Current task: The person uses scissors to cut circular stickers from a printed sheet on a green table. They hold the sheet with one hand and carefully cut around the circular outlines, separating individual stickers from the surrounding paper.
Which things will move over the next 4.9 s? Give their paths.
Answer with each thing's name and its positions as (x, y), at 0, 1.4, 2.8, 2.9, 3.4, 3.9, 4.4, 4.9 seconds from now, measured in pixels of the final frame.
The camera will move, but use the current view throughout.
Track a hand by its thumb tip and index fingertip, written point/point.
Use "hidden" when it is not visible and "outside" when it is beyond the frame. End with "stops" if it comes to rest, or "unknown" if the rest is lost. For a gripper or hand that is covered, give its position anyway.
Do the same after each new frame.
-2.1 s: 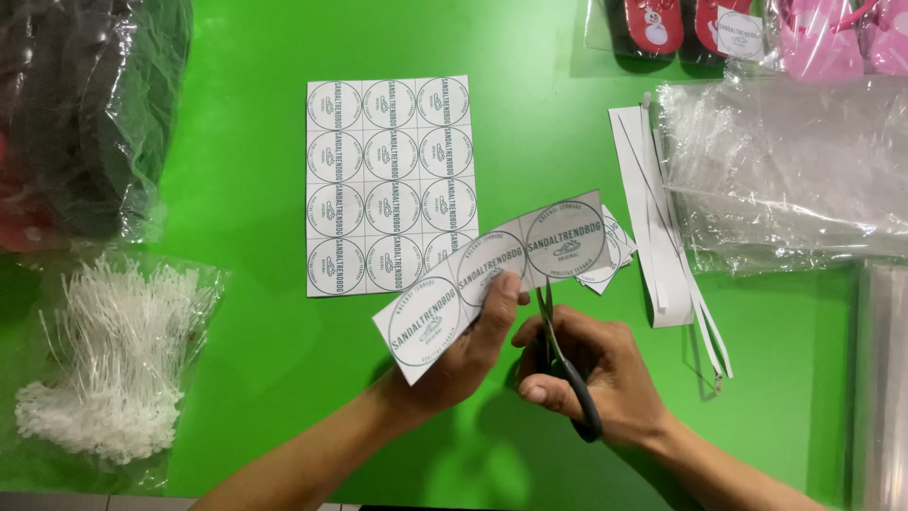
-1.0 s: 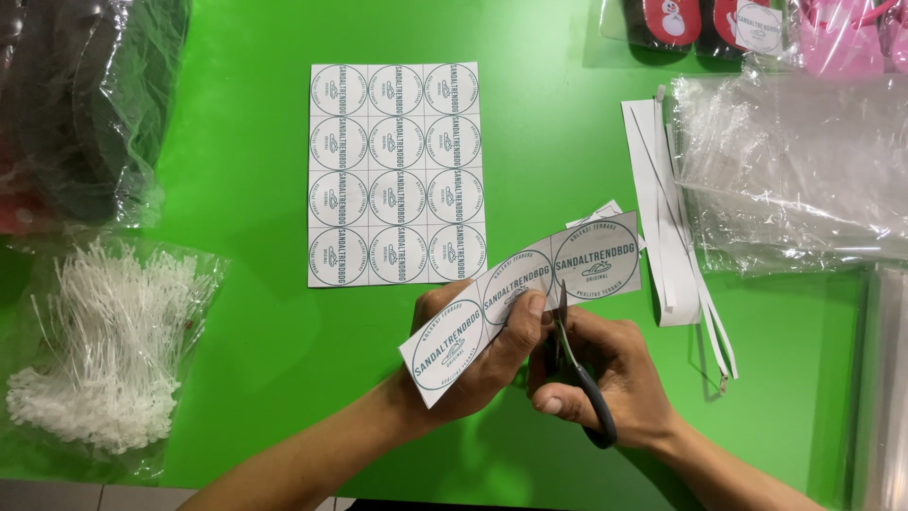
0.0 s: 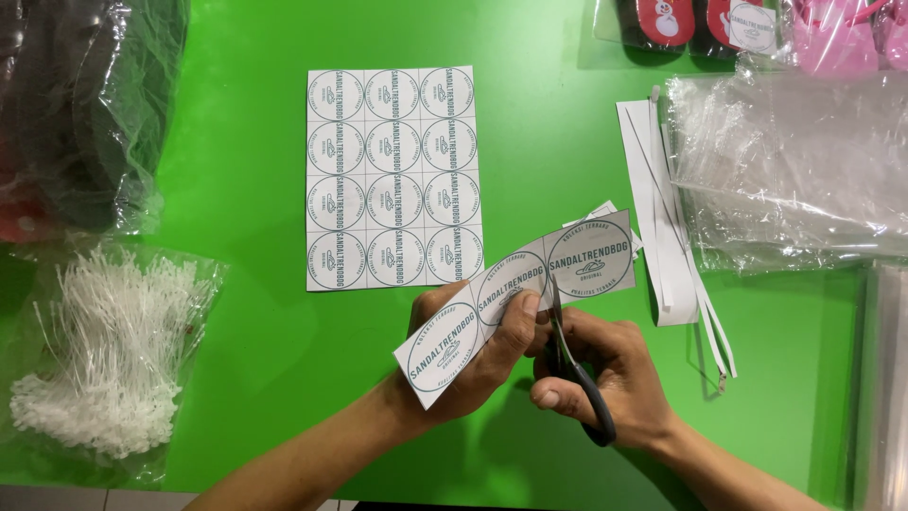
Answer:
black-handled scissors: (569, 363) (567, 355) (574, 357) (574, 358) (576, 354) (579, 354) (580, 353) (582, 347)
strip of printed stickers: (511, 295) (508, 291) (520, 294) (521, 295) (524, 297) stops
left hand: (532, 298)/(503, 335) (517, 326)/(529, 297) (538, 299)/(510, 336) (537, 300)/(514, 336) (541, 301)/(508, 340) (542, 304)/(515, 339) (544, 304)/(519, 336) (550, 306)/(529, 343)
right hand: (536, 389)/(537, 360) (525, 374)/(548, 375) (531, 371)/(556, 377) (530, 370)/(556, 376) (534, 369)/(549, 368) (536, 364)/(547, 363) (536, 363)/(548, 363) (538, 359)/(554, 358)

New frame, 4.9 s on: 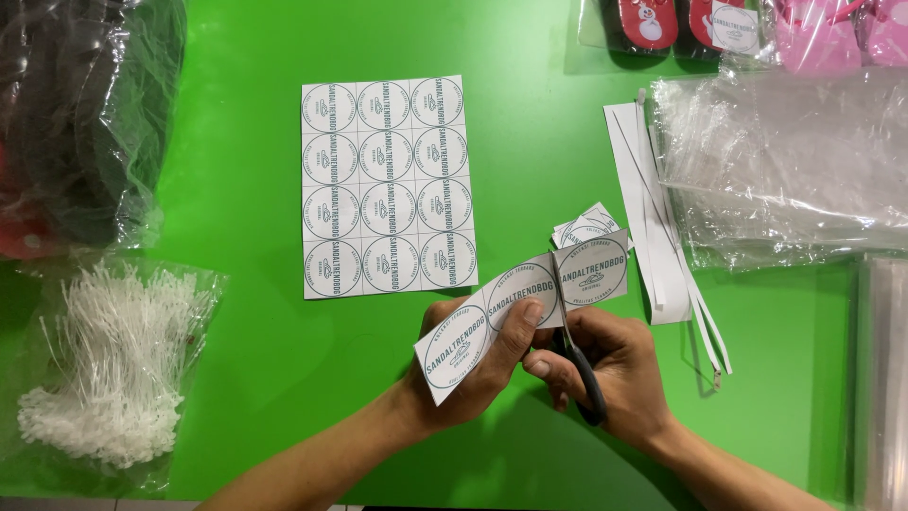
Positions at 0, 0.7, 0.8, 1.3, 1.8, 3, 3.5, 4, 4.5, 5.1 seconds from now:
black-handled scissors: (573, 348) (569, 337) (570, 331) (575, 314) (578, 301) (546, 372) (554, 373) stops
strip of printed stickers: (519, 299) (522, 291) (526, 284) (536, 266) (508, 266) (505, 258) (531, 279) stops
left hand: (539, 308)/(519, 345) (543, 292)/(566, 332) (545, 287)/(575, 307) (566, 251)/(565, 294) (545, 250)/(548, 300) (489, 279)/(498, 294) (516, 302)/(501, 333) (515, 302)/(500, 335) (517, 302)/(501, 335) (516, 302)/(508, 326)
right hand: (529, 360)/(547, 359) (527, 344)/(540, 352) (531, 337)/(540, 344) (538, 318)/(542, 317) (540, 305)/(547, 314) (501, 402)/(513, 363) (514, 399)/(528, 375) (518, 405)/(528, 376) (518, 403)/(533, 377) (518, 396)/(525, 367)

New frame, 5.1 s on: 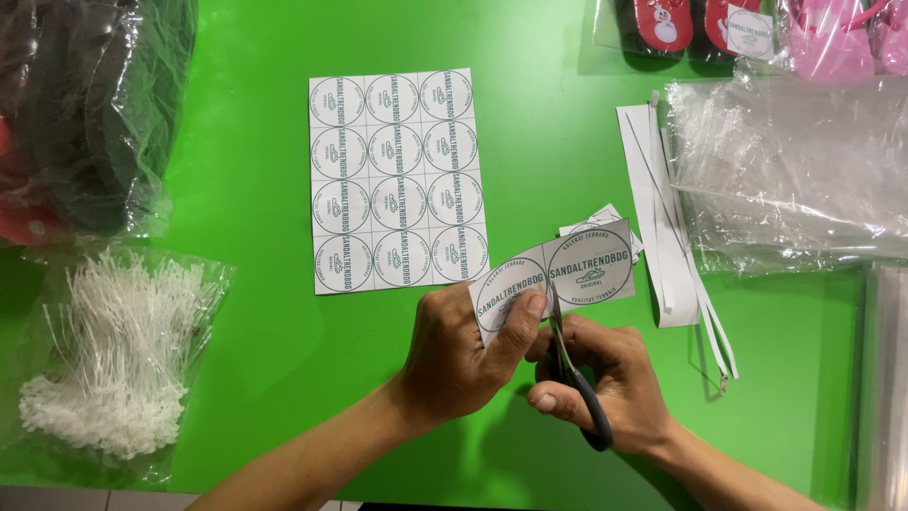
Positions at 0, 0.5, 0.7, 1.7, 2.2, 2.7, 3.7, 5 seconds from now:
black-handled scissors: (569, 369) (568, 365) (567, 362) (563, 360) (566, 359) (566, 359) (570, 356) (570, 348)
strip of printed stickers: (549, 278) (548, 277) (548, 276) (543, 276) (546, 279) (547, 277) (554, 283) (510, 283)
left hand: (533, 301)/(522, 324) (532, 298)/(524, 321) (533, 299)/(523, 323) (527, 282)/(517, 291) (532, 285)/(520, 296) (533, 284)/(522, 296) (540, 289)/(523, 301) (541, 272)/(523, 290)
right hand: (532, 395)/(537, 366) (529, 384)/(543, 374) (526, 382)/(549, 378) (519, 376)/(544, 380) (523, 376)/(548, 379) (521, 369)/(545, 379) (525, 366)/(552, 376) (526, 355)/(553, 369)

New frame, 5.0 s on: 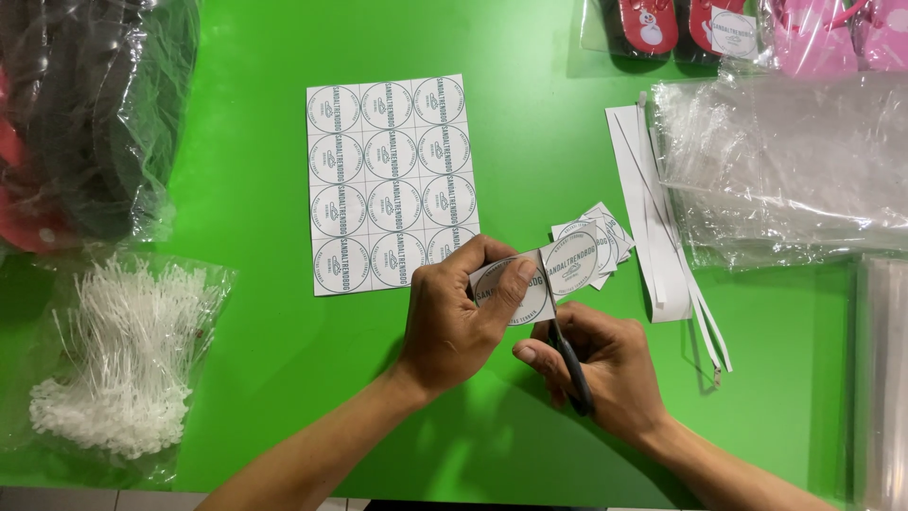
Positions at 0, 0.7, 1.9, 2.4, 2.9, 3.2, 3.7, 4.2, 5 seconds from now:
black-handled scissors: (560, 341) (566, 321) (636, 270) (636, 271) (642, 253) (637, 250) (505, 236) (510, 212) (543, 288)
printed sheet of twelve stickers: (393, 185) (393, 185) (393, 185) (393, 185) (393, 185) (394, 187) (401, 189) (401, 189) (345, 96)
strip of printed stickers: (499, 278) (512, 265) (559, 268) (578, 255) hidden hidden hidden hidden hidden
single cut square sticker: (531, 299) (531, 299) (531, 299) (525, 272) (580, 264) (517, 278) stops
left hand: (528, 267)/(512, 285) (540, 251)/(522, 271) (551, 271)/(540, 243) (522, 293)/(525, 237) (502, 251)/(483, 202) (384, 232)/(291, 157) (394, 240)/(334, 179) (388, 238)/(337, 187) (318, 145)/(314, 148)
right hand: (518, 349)/(545, 362) (526, 329)/(551, 350) (578, 277)/(603, 248) (593, 264)/(625, 243) (603, 257)/(618, 228) (608, 241)/(645, 215) (455, 264)/(476, 228) (473, 230)/(492, 185) (524, 311)/(537, 255)

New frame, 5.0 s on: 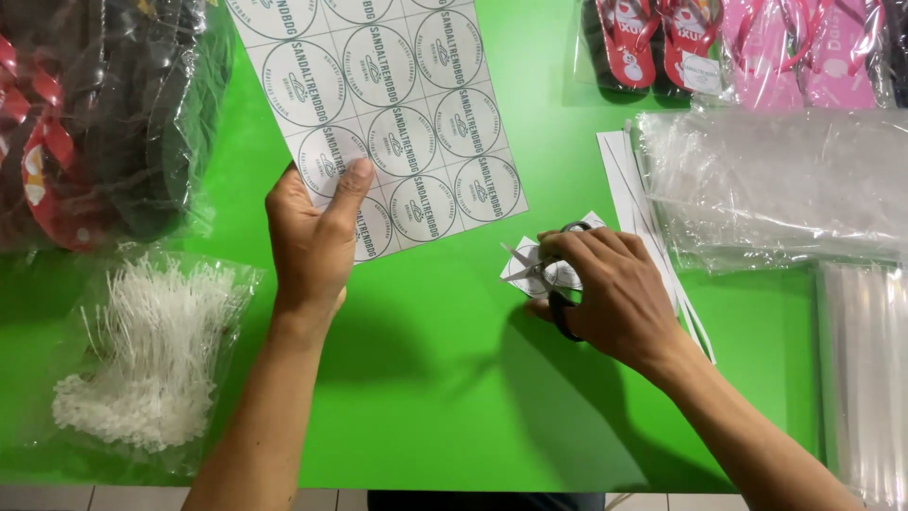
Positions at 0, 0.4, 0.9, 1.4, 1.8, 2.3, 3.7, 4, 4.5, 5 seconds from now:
black-handled scissors: (550, 284) (550, 262) (586, 228) (611, 252) (556, 333) (558, 341) (559, 339) stops
printed sheet of twelve stickers: (386, 111) (396, 117) (396, 116) (409, 115) (447, 133) (473, 159) stops
left hand: (367, 150)/(361, 153) (377, 153)/(374, 159) (375, 150)/(372, 160) (383, 155)/(385, 164) (407, 200)/(398, 175) (428, 222)/(418, 196) stops
right hand: (534, 306)/(546, 253) (547, 272)/(546, 233) (587, 241)/(581, 207) (577, 266)/(592, 225) (521, 358)/(519, 327) (525, 361)/(525, 333) (525, 354)/(531, 341) (526, 350)/(532, 342) (522, 344)/(536, 350) (520, 341)/(537, 353)

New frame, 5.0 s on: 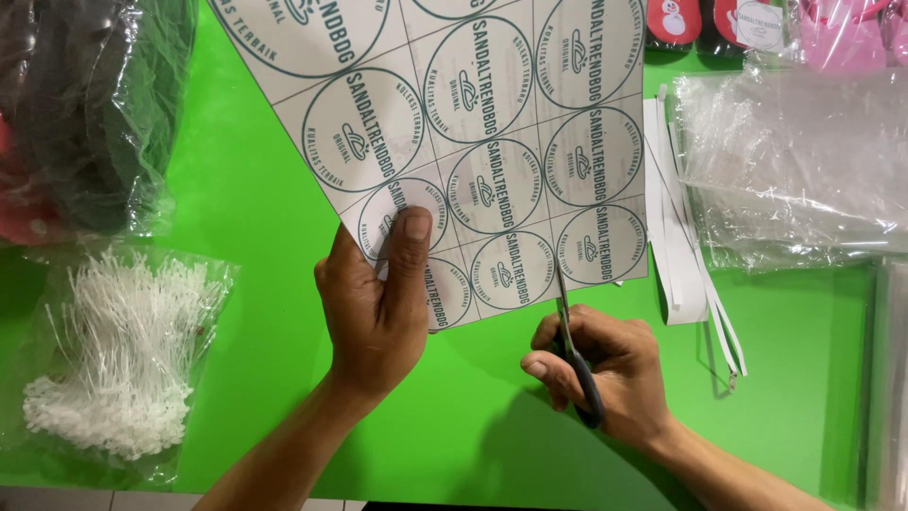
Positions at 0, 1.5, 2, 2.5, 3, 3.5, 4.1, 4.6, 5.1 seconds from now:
black-handled scissors: (570, 351) (570, 344) (573, 339) (573, 337) (576, 333) (577, 333) (586, 338) stops
printed sheet of twelve stickers: (472, 143) (471, 144) (474, 147) (475, 147) (504, 135) (504, 137) (527, 146) stops
left hand: (415, 223)/(412, 192) (421, 229)/(417, 197) (429, 236)/(424, 205) (429, 236)/(424, 201) (443, 238)/(434, 199) (445, 240)/(435, 199) (458, 251)/(448, 209) stops
right hand: (524, 359)/(545, 371) (523, 351)/(544, 372) (529, 355)/(538, 340) (526, 350)/(539, 354) (529, 344)/(535, 340) (528, 342)/(553, 371) (538, 343)/(560, 366) (540, 342)/(572, 368) (538, 341)/(580, 371)

